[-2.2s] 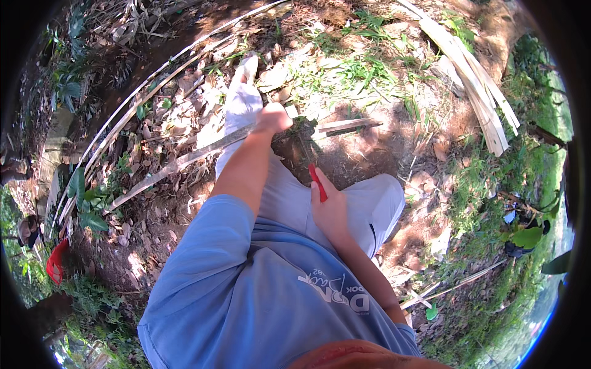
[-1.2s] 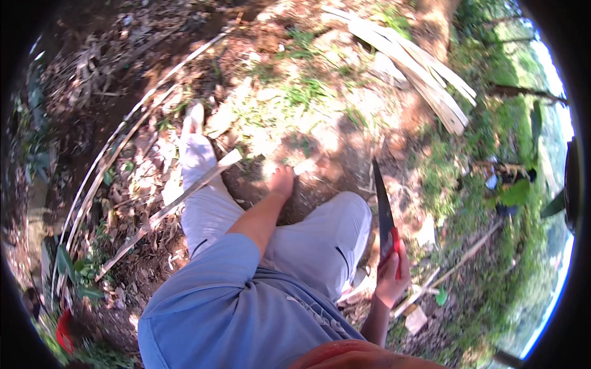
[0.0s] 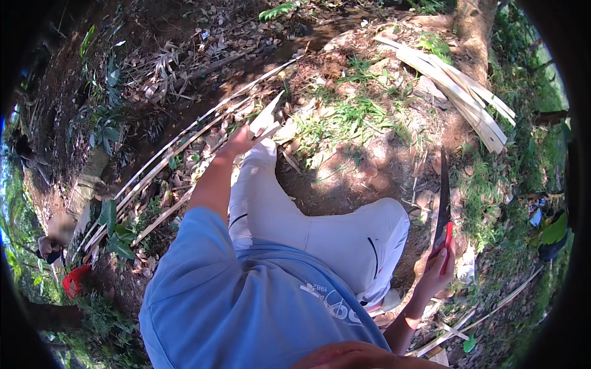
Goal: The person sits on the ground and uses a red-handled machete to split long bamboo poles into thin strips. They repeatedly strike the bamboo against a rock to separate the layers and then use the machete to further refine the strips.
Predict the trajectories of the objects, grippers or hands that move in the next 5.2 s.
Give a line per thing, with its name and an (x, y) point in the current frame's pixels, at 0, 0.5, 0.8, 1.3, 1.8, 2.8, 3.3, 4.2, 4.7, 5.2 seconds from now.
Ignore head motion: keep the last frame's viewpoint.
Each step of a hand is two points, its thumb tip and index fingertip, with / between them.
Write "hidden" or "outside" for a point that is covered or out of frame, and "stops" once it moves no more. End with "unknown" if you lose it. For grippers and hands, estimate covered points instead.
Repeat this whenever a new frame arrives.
red-handled hand saw: (444, 212) (435, 183) (435, 182) (352, 98) (305, 95) (328, 124) (331, 126) (327, 125) (324, 127) (332, 135)
short pointed bamboo piece: (264, 116) (209, 93) (255, 109) (265, 115) (279, 129) (231, 101) (223, 107) (229, 114) (229, 120) (235, 122)
long tapered bamboo strip: (166, 161) (166, 161) (166, 161) (166, 161) (166, 161) (166, 161) (195, 125) (200, 140) (200, 146) (196, 147)
left hand: (256, 141)/(251, 129) (219, 120)/(213, 113) (257, 140)/(250, 133) (275, 154)/(270, 148) (285, 168)/(280, 165) (233, 127)/(230, 126) (222, 130)/(221, 129) (226, 142)/(224, 140) (224, 152)/(222, 143) (225, 152)/(223, 145)
right hand: (446, 250)/(450, 240) (445, 229)/(449, 219) (445, 226)/(453, 214) (379, 122)/(385, 115) (314, 106)/(314, 98) (342, 153)/(338, 142) (345, 152)/(340, 141) (342, 150)/(334, 137) (338, 154)/(330, 140) (350, 168)/(342, 154)

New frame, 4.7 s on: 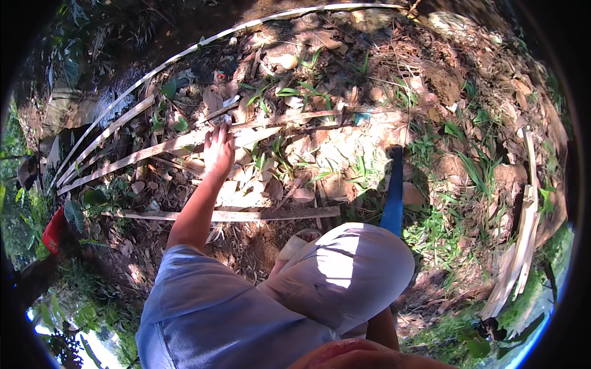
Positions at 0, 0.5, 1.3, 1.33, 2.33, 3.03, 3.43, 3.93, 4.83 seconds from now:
red-handled hand saw: (393, 208) (402, 237) outside stops
short pointed bamboo piece: (251, 138) (257, 179) (287, 248) (298, 262) (295, 346) outside outside outside (363, 359)
long tapered bamboo strip: (189, 139) (177, 152) (177, 130) (181, 129) (245, 178) (238, 139) (244, 138) (243, 135) (241, 132)
left hand: (230, 146)/(229, 128) (232, 180)/(230, 163) (251, 261)/(244, 253) (257, 273)/(248, 268) (241, 336)/(224, 320) (249, 325)/(226, 319) (247, 326)/(228, 319) (246, 324)/(228, 316) (242, 315)/(226, 307)
right hand: (383, 251)/(388, 235) (383, 252)/(387, 234) (392, 307)/(402, 294) (403, 317)/(413, 303) (362, 346)/(350, 339) outside outside outside (358, 359)/(396, 359)

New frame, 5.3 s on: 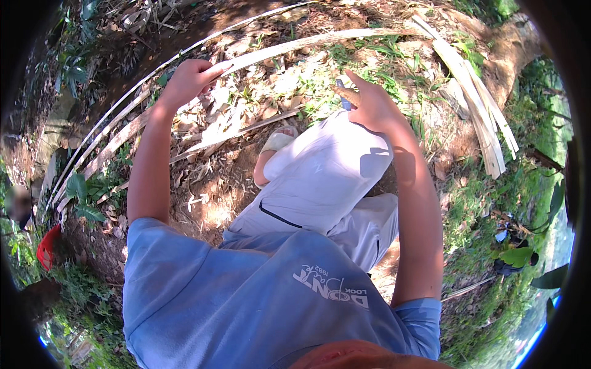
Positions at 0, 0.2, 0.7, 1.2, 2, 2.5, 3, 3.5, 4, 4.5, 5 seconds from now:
short pointed bamboo piece: (349, 95) (353, 81) (431, 164) (412, 168) (392, 115) hidden hidden hidden hidden (389, 122) (398, 113)
long tapered bamboo strip: (217, 70) (218, 71) (245, 60) (319, 77) (285, 118) (214, 144) (239, 150) (241, 148) (248, 146) (290, 124) (305, 122)
left hand: (223, 70)/(212, 84) (223, 72)/(213, 85) (247, 64)/(238, 69) (338, 80)/(325, 85) (343, 116)/(333, 122) (351, 120)/(344, 124) (262, 141)/(257, 147) (119, 67)/(148, 46) (132, 61)/(147, 59) (301, 127)/(300, 121) (303, 130)/(294, 131)
right hand: (355, 115)/(350, 73) (360, 99)/(360, 64) (448, 152)/(448, 145) (436, 164)/(433, 160) (416, 109)/(415, 115) (428, 111)/(422, 111) (426, 115)/(418, 115) (425, 115)/(418, 116) (421, 114)/(418, 116) (403, 121)/(405, 122) (393, 114)/(407, 115)

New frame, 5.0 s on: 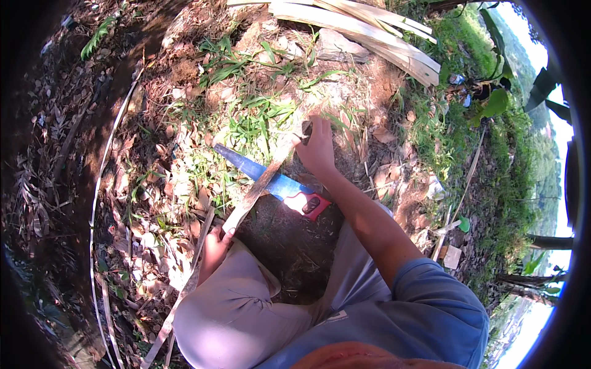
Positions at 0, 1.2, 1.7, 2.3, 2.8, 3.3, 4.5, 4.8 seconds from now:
red-handled hand saw: (277, 184) (275, 182) (274, 183) (273, 182) (276, 182) (273, 184) (337, 224) (342, 217)
left hand: (233, 230)/(227, 235) (241, 229)/(226, 235) (241, 230)/(232, 237) (240, 229)/(235, 230) (243, 228)/(230, 235) (242, 228)/(228, 235) (314, 197)/(306, 190) (323, 198)/(314, 190)
right hand: (293, 136)/(306, 121) (311, 214)/(311, 197) (312, 212)/(310, 197) (315, 207)/(320, 193) (316, 210)/(314, 196) (304, 228)/(300, 219) (356, 258)/(359, 251) (358, 252)/(367, 241)

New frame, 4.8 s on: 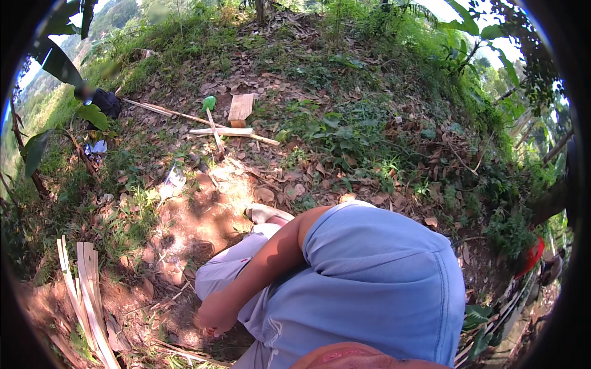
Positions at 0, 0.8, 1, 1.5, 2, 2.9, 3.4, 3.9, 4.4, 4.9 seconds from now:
red-handled hand saw: (211, 332) (218, 335) (217, 334) (189, 343) outside (222, 344) outside (223, 366) (224, 345) (225, 351)
long tapered bamboo strip: hidden hidden hidden outside outside (285, 365) (292, 367) (292, 366) (298, 366) (299, 367)
left hand: (216, 315)/(216, 318) (219, 318)/(219, 321) (222, 330)/(223, 333) (255, 364)/(254, 368) (235, 359)/(237, 367) (238, 352)/(243, 353) (240, 355)/(247, 355) (237, 353)/(244, 353) stops
right hand: (220, 333)/(212, 322) (230, 340)/(224, 334) (226, 338)/(216, 335) (204, 327)/(180, 321) outside (223, 327)/(215, 329) (224, 364)/(218, 367) (222, 353)/(216, 355) (223, 329)/(214, 333) (224, 334)/(217, 338)

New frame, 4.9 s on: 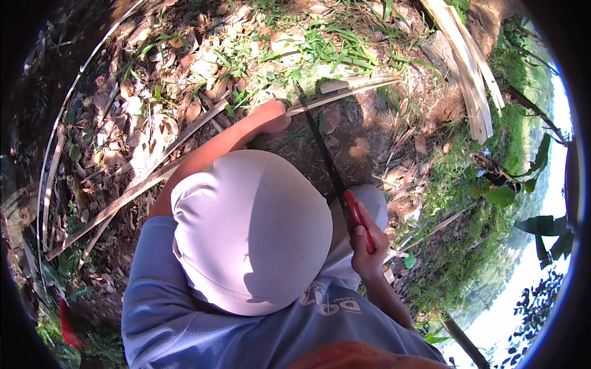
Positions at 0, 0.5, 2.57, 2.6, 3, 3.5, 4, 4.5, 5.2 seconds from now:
red-handled hand saw: (334, 173) (333, 164) (346, 154) (352, 149) (329, 171) (376, 149) (297, 84) (334, 173) (330, 161)
long tapered bamboo strip: (199, 153) (194, 150) (195, 134) (194, 134) (194, 141) (195, 150) (195, 150) (195, 145) (202, 146)
left hand: (286, 119)/(276, 119) (288, 116)/(274, 115) (280, 107)/(272, 108) (280, 107)/(272, 108) (279, 111)/(271, 112) (277, 114)/(270, 115) stops
right hand: (358, 227)/(360, 205) (360, 220)/(361, 198) (366, 221)/(370, 199) (367, 218)/(371, 196) (359, 231)/(361, 209) (395, 240)/(399, 203) (314, 111)/(314, 97) (359, 230)/(362, 207) (354, 211)/(355, 191)

